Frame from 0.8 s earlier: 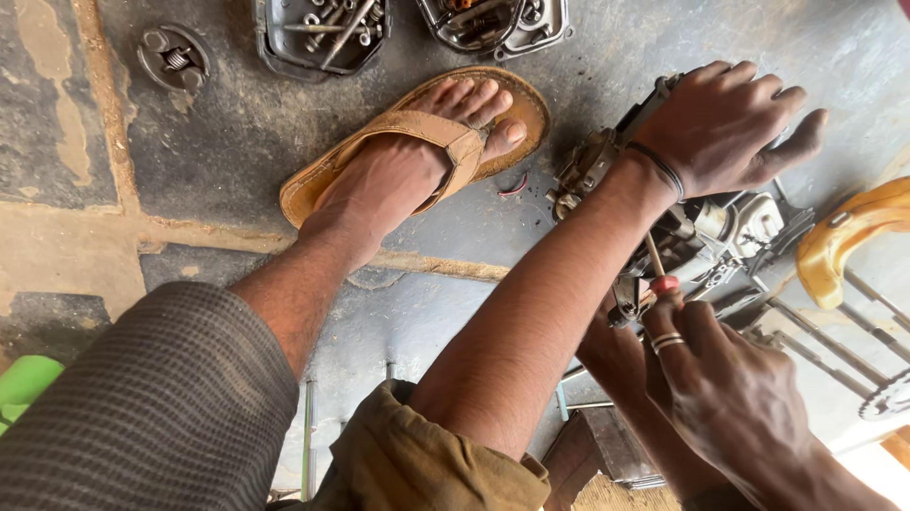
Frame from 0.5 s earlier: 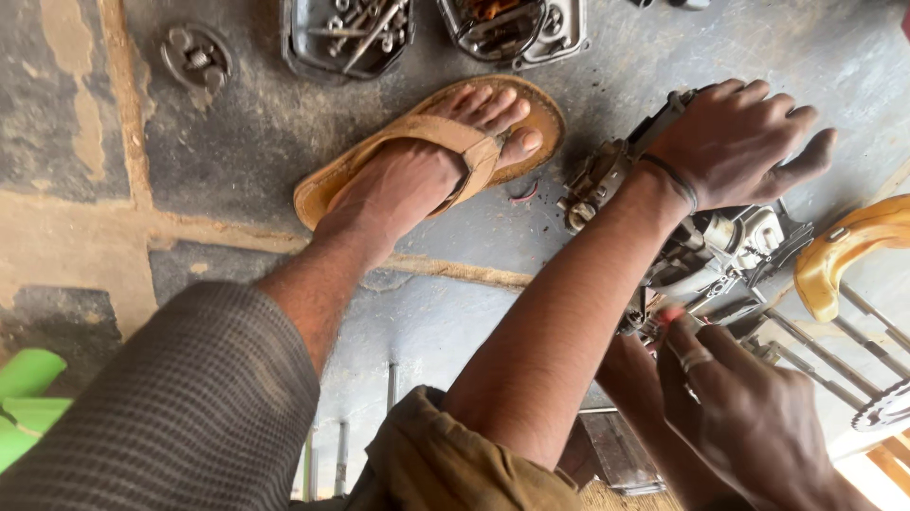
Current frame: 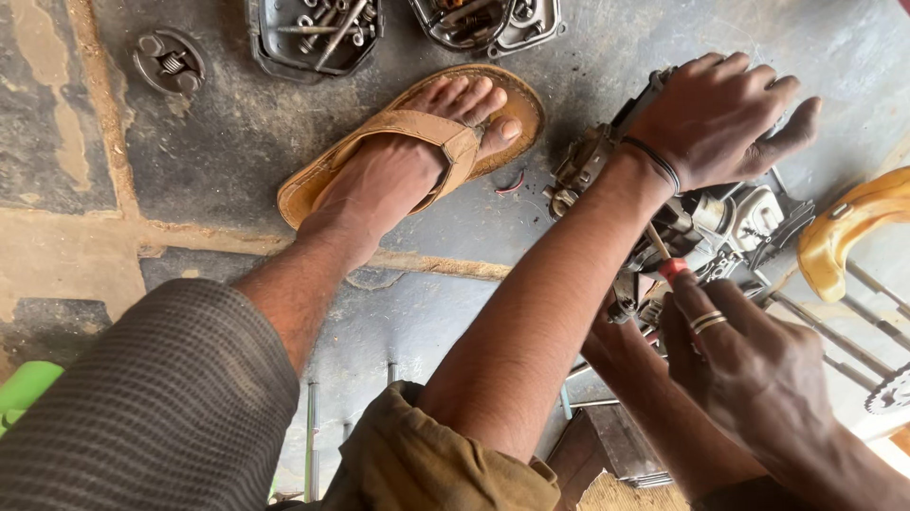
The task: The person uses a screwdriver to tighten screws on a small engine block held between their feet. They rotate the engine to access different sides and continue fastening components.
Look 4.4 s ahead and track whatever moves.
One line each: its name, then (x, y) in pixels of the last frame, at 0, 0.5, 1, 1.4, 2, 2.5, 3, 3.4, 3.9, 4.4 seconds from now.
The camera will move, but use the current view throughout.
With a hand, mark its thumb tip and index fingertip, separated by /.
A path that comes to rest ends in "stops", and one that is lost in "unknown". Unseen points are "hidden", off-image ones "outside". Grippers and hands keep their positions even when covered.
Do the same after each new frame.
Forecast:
red-handled screwdriver: (673, 267) (667, 292) (714, 303) (736, 310) (777, 342) (827, 364) (834, 349) (833, 346) (824, 336) (816, 305)
small metal engine block: (665, 203) (671, 208) (661, 204) (674, 202) (674, 204) (706, 180) (750, 189) (744, 190) (743, 193) (705, 184)
left hand: (812, 123)/(782, 92) (812, 128)/(773, 102) (796, 164)/(790, 96) (788, 161)/(772, 109) (803, 143)/(786, 116) (801, 156)/(856, 128) (421, 144)/(513, 108) (414, 146)/(499, 108) (415, 149)/(505, 110) (840, 173)/(877, 143)
right hand: (669, 306)/(667, 274) (680, 337)/(666, 305) (733, 349)/(715, 318) (748, 336)/(738, 305) (796, 377)/(785, 338) (847, 393)/(846, 354) (842, 384)/(851, 347) (837, 389)/(845, 349) (833, 385)/(832, 338) (793, 341)/(813, 334)

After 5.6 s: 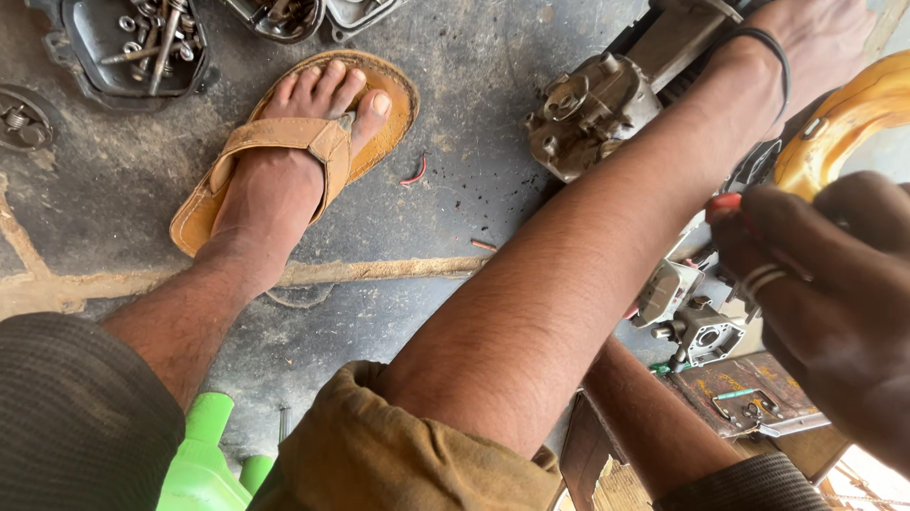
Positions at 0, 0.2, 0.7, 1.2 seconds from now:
red-handled screwdriver: (724, 204) (723, 211) (713, 224) (724, 220)
left hand: (787, 89)/(831, 33) (793, 82)/(828, 39) (814, 66)/(836, 35) (816, 70)/(843, 34)
right hand: (718, 260)/(707, 232) (730, 267)/(721, 232) (728, 277)/(720, 255) (732, 278)/(729, 255)

